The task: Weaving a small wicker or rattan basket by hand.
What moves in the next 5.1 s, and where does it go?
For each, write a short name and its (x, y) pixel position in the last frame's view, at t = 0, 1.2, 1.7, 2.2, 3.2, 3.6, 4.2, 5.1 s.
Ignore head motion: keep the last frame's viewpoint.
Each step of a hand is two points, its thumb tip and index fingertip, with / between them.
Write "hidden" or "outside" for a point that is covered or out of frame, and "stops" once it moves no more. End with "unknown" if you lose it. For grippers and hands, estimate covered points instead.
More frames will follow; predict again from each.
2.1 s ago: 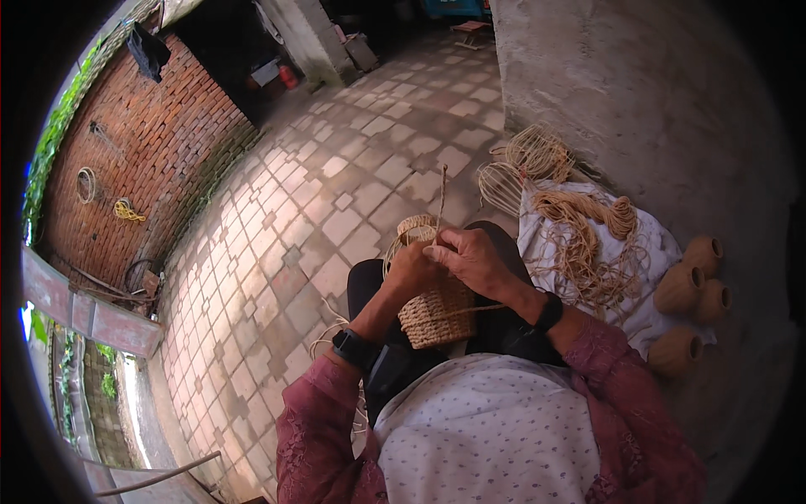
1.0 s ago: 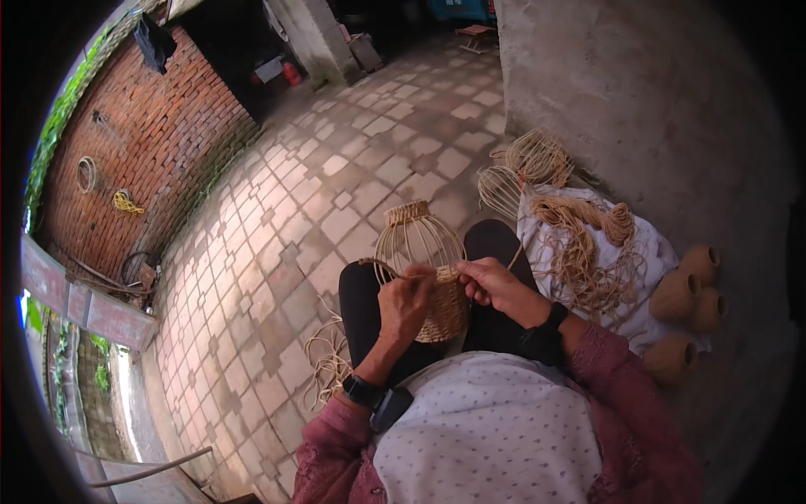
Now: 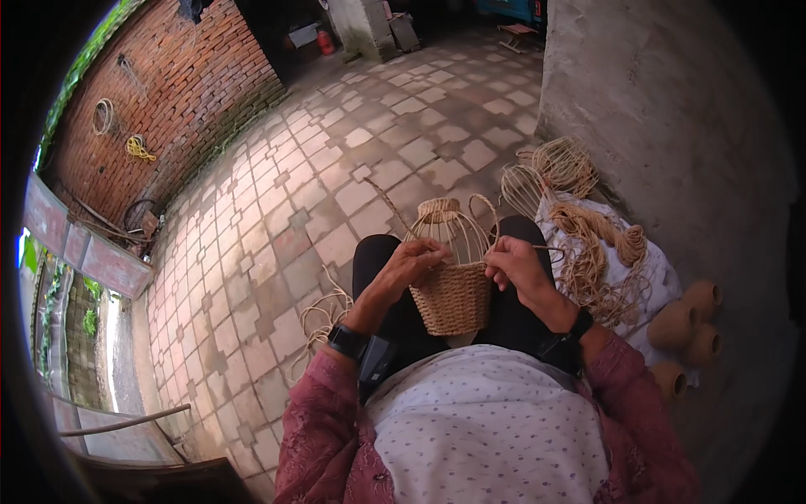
twisted straw weaving cord: (494, 224) (471, 245) (492, 227) (458, 227) (508, 229) (462, 223) (470, 227) (511, 255)
left hand: (443, 252)/(449, 257) (438, 280)/(432, 268) (449, 268)/(458, 255) (441, 262)/(437, 258) (466, 265)/(474, 249) (441, 254)/(441, 243) (436, 259)/(436, 255) (473, 267)/(481, 256)
right hand: (486, 255)/(490, 259) (479, 252)/(478, 238) (500, 236)/(501, 236) (467, 237)/(471, 225) (512, 247)/(515, 246) (475, 239)/(479, 224) (477, 250)/(484, 233) (532, 262)/(539, 267)

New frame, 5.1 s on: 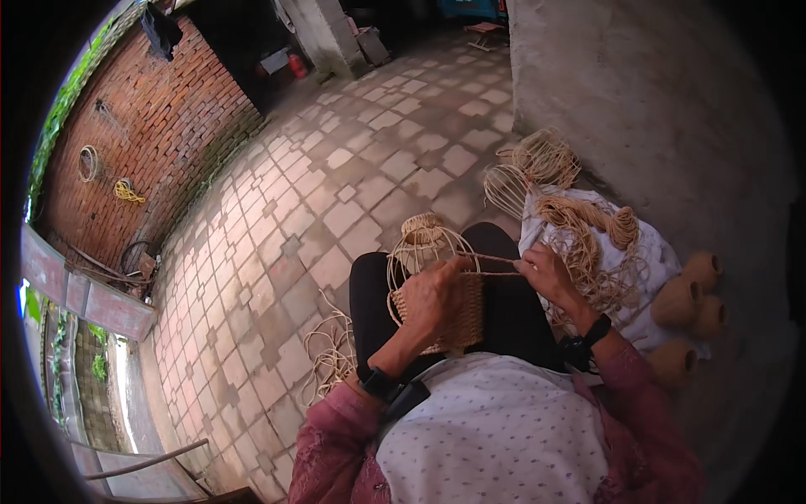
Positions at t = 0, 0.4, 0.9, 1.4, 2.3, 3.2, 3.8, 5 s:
twisted straw weaving cord: (496, 260) (500, 260) (486, 260) (470, 245) (494, 252) (447, 230) (455, 242) (489, 246)
left hand: (458, 278)/(464, 266) (456, 277)/(461, 266) (457, 275)/(461, 266) (458, 274)/(462, 266) (421, 272)/(422, 271) (427, 276)/(413, 280) (438, 266)/(440, 256) (454, 270)/(460, 257)
right hand: (519, 264)/(526, 267) (519, 267)/(526, 264) (502, 262)/(506, 258) (476, 247)/(481, 231) (493, 253)/(477, 262) (453, 257)/(454, 252) (462, 245)/(463, 240) (495, 250)/(502, 246)

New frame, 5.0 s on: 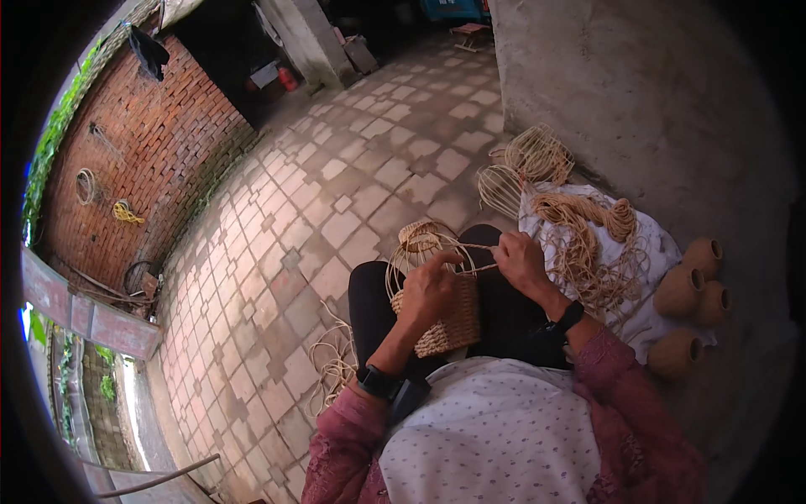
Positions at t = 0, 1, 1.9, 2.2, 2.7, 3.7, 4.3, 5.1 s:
twisted straw weaving cord: (484, 249) (462, 255) (503, 306) (499, 287) (448, 212) (450, 238) (477, 249) (440, 250)
left hand: (450, 276)/(455, 262) (430, 280)/(431, 269) (411, 279)/(409, 273) (414, 282)/(411, 280) (427, 282)/(416, 288) (438, 273)/(440, 259) (413, 277)/(411, 266) (423, 270)/(421, 258)
right hand: (490, 252)/(496, 249) (467, 256)/(472, 256) (634, 230)/(641, 233) (485, 307)/(476, 318) (435, 237)/(433, 240) (457, 237)/(457, 235) (493, 253)/(493, 250) (444, 245)/(445, 236)

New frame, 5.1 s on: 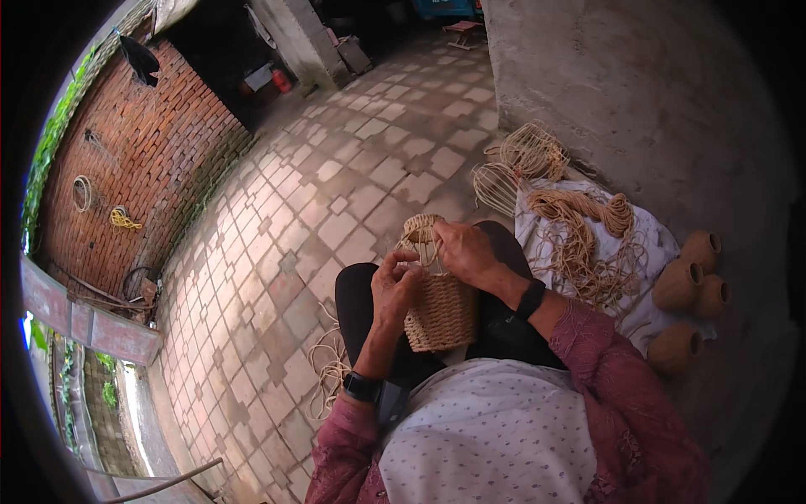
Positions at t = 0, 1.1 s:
twisted straw weaving cord: (436, 249) (491, 240)
left hand: (419, 271)/(416, 258) (451, 276)/(458, 261)
right hand: (439, 245)/(441, 235) (506, 244)/(514, 247)

